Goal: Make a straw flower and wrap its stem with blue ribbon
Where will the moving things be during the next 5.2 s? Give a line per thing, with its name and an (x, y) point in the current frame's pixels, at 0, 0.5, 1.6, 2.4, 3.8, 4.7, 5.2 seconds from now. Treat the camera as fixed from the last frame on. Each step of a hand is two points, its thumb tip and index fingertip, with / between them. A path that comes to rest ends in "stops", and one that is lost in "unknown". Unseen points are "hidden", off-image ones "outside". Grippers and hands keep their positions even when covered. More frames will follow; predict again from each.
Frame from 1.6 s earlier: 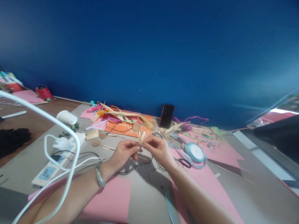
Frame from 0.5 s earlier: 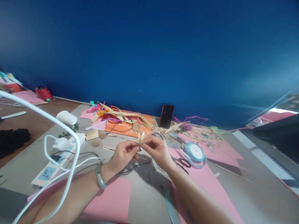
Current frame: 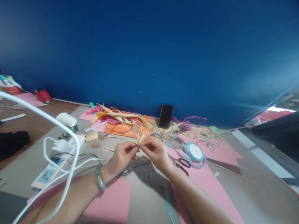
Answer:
small straw flower: (140, 140) (140, 143) (140, 148) (138, 145) (141, 143) (140, 146) (137, 129)
left hand: (138, 148)/(138, 151) (136, 150)/(138, 152) (136, 153)/(140, 155) (136, 151)/(137, 152) (134, 150)/(136, 148) (136, 151)/(136, 152) (136, 136)/(137, 136)
right hand: (141, 145)/(142, 147) (141, 149)/(144, 150) (140, 151)/(142, 153) (142, 151)/(144, 144) (141, 154)/(144, 147) (143, 157)/(137, 154) unknown

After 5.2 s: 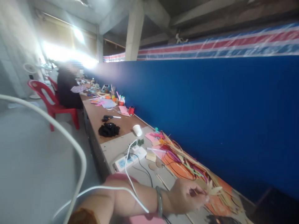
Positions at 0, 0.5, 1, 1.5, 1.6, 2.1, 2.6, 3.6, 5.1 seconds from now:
small straw flower: (212, 190) (215, 176) (202, 164) (204, 153) (203, 154) (222, 166) (211, 184) (222, 204) (219, 201)
left hand: (209, 199)/(207, 199) (216, 185)/(212, 187) (204, 172)/(202, 175) (205, 161)/(203, 164) (204, 162)/(202, 164) (226, 175)/(223, 178) (212, 194)/(208, 196) (217, 211)/(214, 211) (213, 209)/(210, 211)

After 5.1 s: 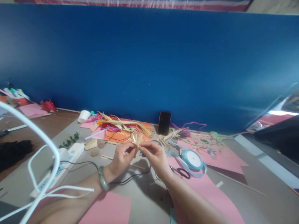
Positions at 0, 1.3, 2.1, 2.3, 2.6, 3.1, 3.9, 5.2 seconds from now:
left hand: (136, 148)/(136, 151) (139, 146)/(137, 149) (138, 146)/(136, 148) (138, 145)/(136, 147) (140, 147)/(138, 151) (141, 149)/(138, 154) (142, 151)/(139, 153) (138, 150)/(138, 150)
right hand: (141, 148)/(141, 147) (137, 148)/(137, 152) (138, 149)/(138, 151) (141, 148)/(141, 146) (142, 148)/(141, 146) (142, 151)/(143, 150) stops

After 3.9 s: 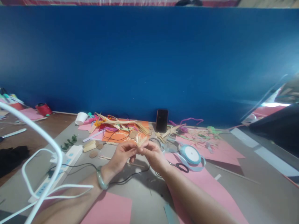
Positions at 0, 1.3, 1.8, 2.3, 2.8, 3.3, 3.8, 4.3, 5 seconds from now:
left hand: (140, 149)/(137, 152) (136, 149)/(136, 149) (137, 151)/(140, 150) (131, 139)/(133, 146) (134, 145)/(133, 152) (134, 142)/(131, 149) (136, 144)/(132, 151) (138, 147)/(134, 154) (134, 142)/(131, 150)
right hand: (139, 149)/(142, 149) (138, 148)/(140, 149) (140, 145)/(139, 146) (142, 147)/(139, 146) (144, 144)/(142, 147) (142, 147)/(139, 148) stops

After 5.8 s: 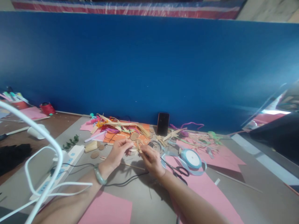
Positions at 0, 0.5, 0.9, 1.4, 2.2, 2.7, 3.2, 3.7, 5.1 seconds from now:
small straw flower: (136, 148) (135, 150) (134, 151) (131, 155) (130, 159) (138, 144) (125, 177) (120, 194) (120, 200)
left hand: (134, 143)/(131, 149) (135, 144)/(134, 147) (135, 144)/(134, 149) (136, 149)/(133, 153) (137, 155)/(135, 157) (126, 130)/(136, 136) (125, 117)/(135, 124) (131, 135)/(132, 126) (131, 165)/(127, 146)
right hand: (141, 152)/(138, 152) (139, 153)/(137, 156) (138, 154)/(137, 158) (135, 157)/(134, 160) (134, 159)/(135, 163) (138, 150)/(138, 153) (130, 186)/(127, 185) (130, 202)/(125, 199) (131, 206)/(129, 208)

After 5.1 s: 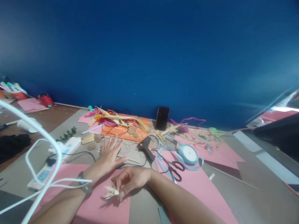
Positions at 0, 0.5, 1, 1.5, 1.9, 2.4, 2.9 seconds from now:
small straw flower: (113, 191) (116, 178) (132, 140) (128, 143) (125, 146) stops
left hand: (126, 157)/(124, 139) (124, 151)/(124, 148) (118, 146)/(105, 152) (126, 153)/(126, 148) (126, 153)/(127, 153) (124, 150)/(124, 153) (125, 150)/(123, 152)
right hand: (122, 197)/(121, 198) (124, 186)/(120, 184) (131, 145)/(133, 149) (128, 149)/(129, 152) (128, 150)/(127, 153) (126, 151)/(126, 155) (124, 153)/(124, 156)

